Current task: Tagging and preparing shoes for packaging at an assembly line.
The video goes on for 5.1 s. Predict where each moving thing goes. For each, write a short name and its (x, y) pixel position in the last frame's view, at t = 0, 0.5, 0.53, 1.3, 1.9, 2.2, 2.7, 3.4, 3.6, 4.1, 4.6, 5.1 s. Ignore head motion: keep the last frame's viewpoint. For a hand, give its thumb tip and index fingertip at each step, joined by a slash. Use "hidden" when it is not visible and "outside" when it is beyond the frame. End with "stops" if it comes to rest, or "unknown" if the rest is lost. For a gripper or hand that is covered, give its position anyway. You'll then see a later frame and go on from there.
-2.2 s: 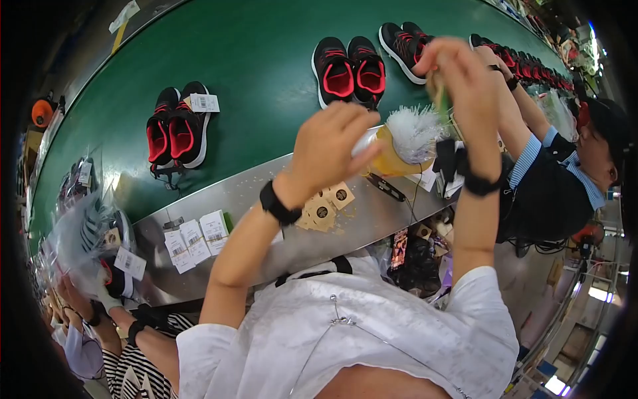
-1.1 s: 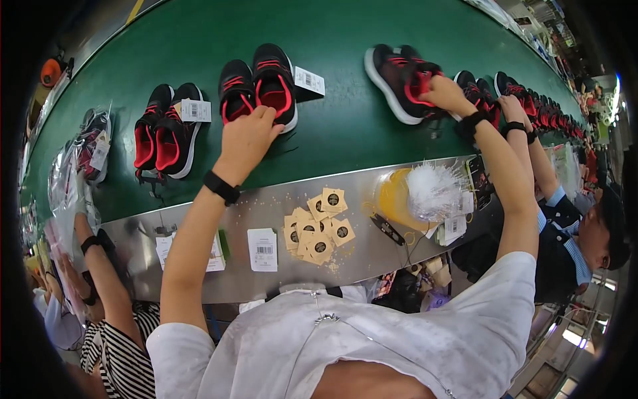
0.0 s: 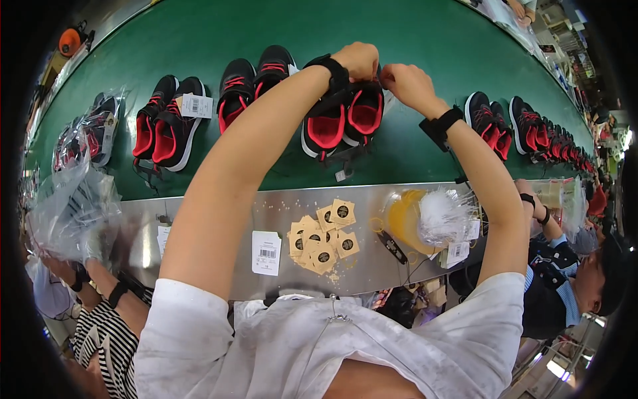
barcode hang tag set with plastic loop: (401, 95) (377, 93) (379, 94) (360, 95) (349, 99) (328, 95) stops
barcode hang tag set with plastic loop: (266, 252) (266, 252) (266, 252) (266, 252) (266, 252) (266, 252) (267, 251) (315, 267) (338, 259) (427, 238) (437, 224) (440, 239)
left hand: (364, 82)/(368, 81) (368, 74)/(367, 72) (367, 75)/(367, 73) (360, 72)/(356, 53) (348, 80)/(343, 61) (326, 116)/(322, 101) (264, 246)/(246, 247) (308, 260)/(307, 256) (334, 248)/(333, 242) (423, 237)/(431, 231) (445, 221)/(453, 205) (456, 231)/(451, 222)
right hand: (389, 80)/(386, 79) (385, 74)/(392, 69) (384, 75)/(389, 72) (367, 72)/(365, 70) (353, 80)/(352, 77) (414, 56)/(404, 51) (336, 265)/(341, 254) (336, 257)/(332, 248) (361, 254)/(357, 241) (481, 204)/(483, 200) (496, 240)/(502, 223) (461, 238)/(478, 224)

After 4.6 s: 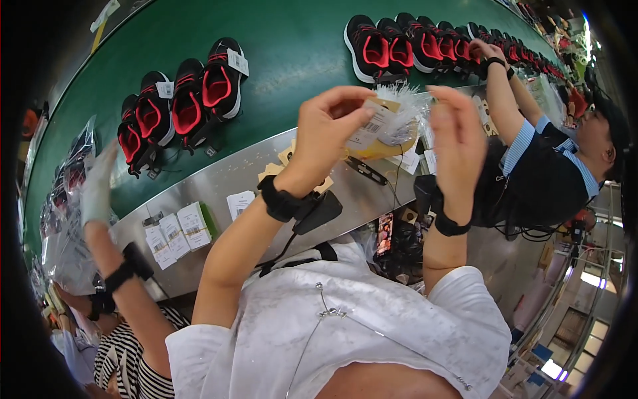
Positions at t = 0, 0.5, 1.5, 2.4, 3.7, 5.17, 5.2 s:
pair of black and red sneakers: (424, 42) (424, 42) (424, 42) (326, 36) (257, 80) stops
barcode hang tag set with plastic loop: (370, 124) (377, 134) (443, 47) (309, 56) hidden hidden hidden
left hand: (372, 114)/(375, 97) (381, 114)/(373, 109) (337, 94)/(344, 81) (319, 67)/(321, 58) (336, 42)/(334, 41) (320, 32)/(318, 27) (320, 32)/(317, 27)
right hand: (436, 109)/(433, 88) (398, 124)/(404, 98) (450, 42)/(444, 39) (340, 68)/(352, 65) (348, 42)/(345, 41) (331, 27)/(325, 30) (330, 27)/(323, 30)

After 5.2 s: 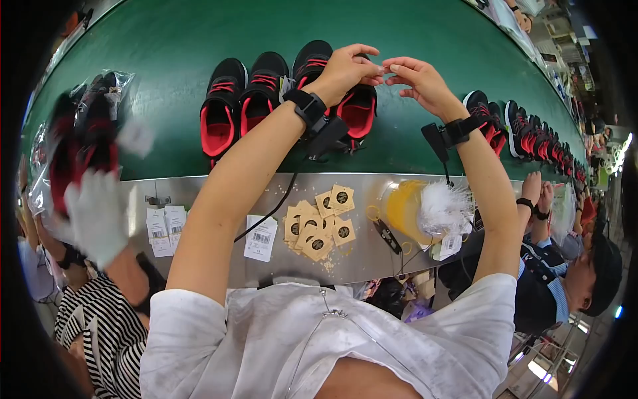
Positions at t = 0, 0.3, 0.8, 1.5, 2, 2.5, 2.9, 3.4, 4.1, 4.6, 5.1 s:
barcode hang tag set with plastic loop: (260, 238) (260, 238) (260, 238) (260, 238) (258, 234) (296, 255) (338, 246) (441, 241) (445, 236) stops
left hand: (380, 67)/(378, 56) (377, 66)/(369, 53) (368, 69)/(362, 55) (297, 173)/(269, 176) (253, 221)/(240, 224) (287, 238)/(288, 234) (331, 229)/(330, 219) (424, 240)/(433, 238) (446, 242)/(454, 241) (449, 226)/(453, 218) (455, 223)/(452, 217)
right hand: (394, 65)/(384, 64) (387, 63)/(375, 64) (375, 65)/(367, 65) (508, 49)/(495, 35) (329, 242)/(332, 233) (337, 238)/(340, 234) (370, 238)/(354, 228) (466, 229)/(468, 224) (470, 221)/(472, 213) (506, 251)/(511, 241) (464, 232)/(480, 217)

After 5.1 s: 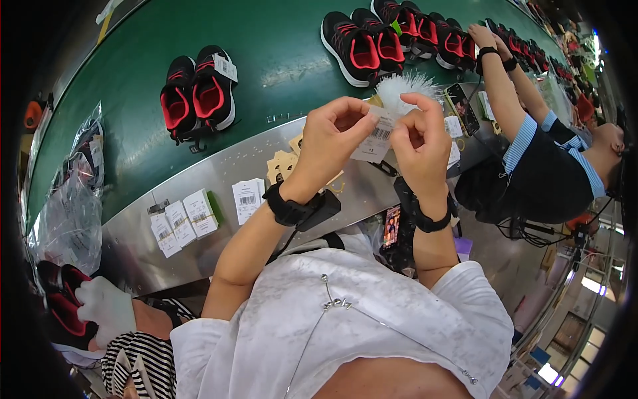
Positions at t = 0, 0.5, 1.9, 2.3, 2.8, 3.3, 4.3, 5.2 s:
pair of black and red sneakers: (362, 46) (362, 46) (265, 53) (223, 75) stops
pair of black and red sneakers: (404, 26) (404, 26) (364, 37) (311, 60) stops
barcode hang tag set with plastic loop: (374, 135) (388, 116) hidden (391, 41) (378, 42) (366, 44) (355, 50) (338, 52)
left hand: (375, 118)/(373, 115) (383, 123)/(382, 112) (294, 69)/(284, 63) (354, 22)/(352, 20) (359, 39)/(360, 39) (352, 30)/(354, 29) (351, 28)/(348, 22) (332, 34)/(330, 26)
right hand: (398, 126)/(404, 100) (399, 118)/(399, 102) (373, 50)/(387, 49) (396, 28)/(382, 26) (374, 37)/(371, 35) (366, 27)/(370, 23) (356, 27)/(354, 28) (344, 33)/(343, 34)

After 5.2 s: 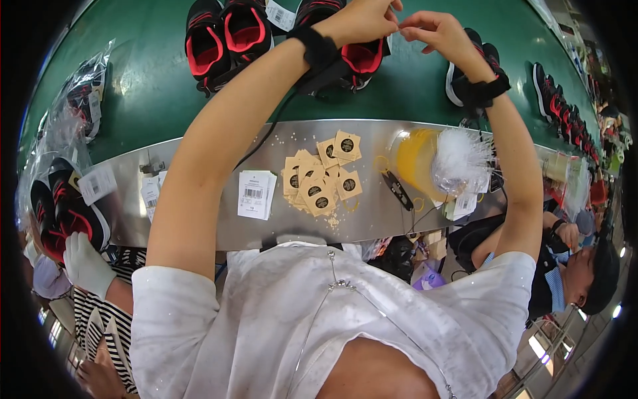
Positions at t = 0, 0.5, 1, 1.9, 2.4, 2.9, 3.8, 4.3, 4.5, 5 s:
barcode hang tag set with plastic loop: (389, 42) (407, 53) stops
thick stack of brown cardboard tags: hidden hidden hidden (426, 234) (421, 218) (411, 231) (436, 221) (442, 210) (437, 219) (432, 223)
black thread snips: (398, 190) (398, 190) (398, 190) (398, 190) (398, 190) (398, 190) (398, 190) (398, 190) (398, 190) (444, 187)
left hand: (392, 21)/(393, 10) (350, 179)/(365, 156) (345, 170)/(356, 154) (398, 248)/(420, 214) (403, 223)/(411, 179) (389, 221)/(404, 194) (435, 234)/(434, 189) (441, 216)/(438, 186) (441, 222)/(433, 200) (433, 232)/(423, 208)
right hand: (408, 26)/(405, 25) (557, 243)/(555, 221) (413, 224)/(418, 228) (416, 245)/(439, 224) (411, 248)/(449, 211) (420, 263)/(432, 256) (477, 231)/(476, 227) (444, 232)/(451, 210) (438, 231)/(440, 215) (446, 202)/(449, 194)

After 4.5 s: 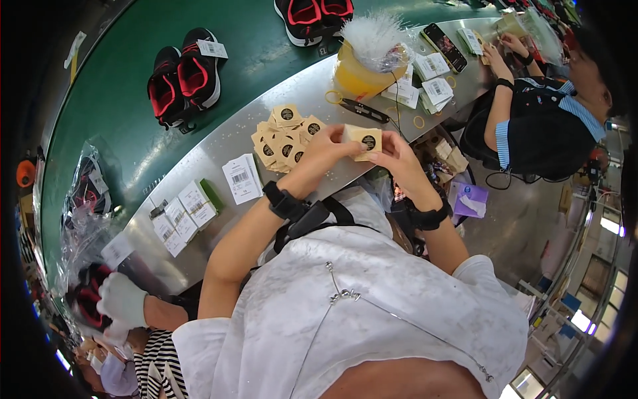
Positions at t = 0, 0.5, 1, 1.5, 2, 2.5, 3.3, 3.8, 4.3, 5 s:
thick stack of brown cardboard tags: (363, 143) (362, 150) (384, 125) (383, 119) (371, 121) (371, 121) (371, 121) (371, 121) (371, 121) hidden
thin stack of brown cardboard tags: hidden hidden hidden hidden (386, 121) (386, 119) (322, 152) (314, 159) (293, 159) (278, 165)
black thread snips: (364, 111) (359, 106) (417, 127) (434, 120) (402, 127) (402, 131) (323, 188) (302, 192) (288, 197) (274, 175)
left hand: (360, 145)/(352, 128) (364, 159)/(351, 141) (384, 130)/(370, 124) (375, 115)/(365, 115) (323, 131)/(326, 125) (328, 136)/(334, 134) (313, 142)/(337, 139) (309, 146)/(330, 146) (280, 146)/(306, 142) (261, 157)/(296, 150)
right hand: (370, 155)/(372, 136) (375, 120)/(371, 110) (414, 135)/(410, 133) (422, 129)/(423, 122) (388, 136)/(389, 111) (387, 133)/(395, 112) (328, 169)/(326, 142) (314, 177)/(316, 147) (297, 176)/(295, 144) (308, 156)/(307, 148)

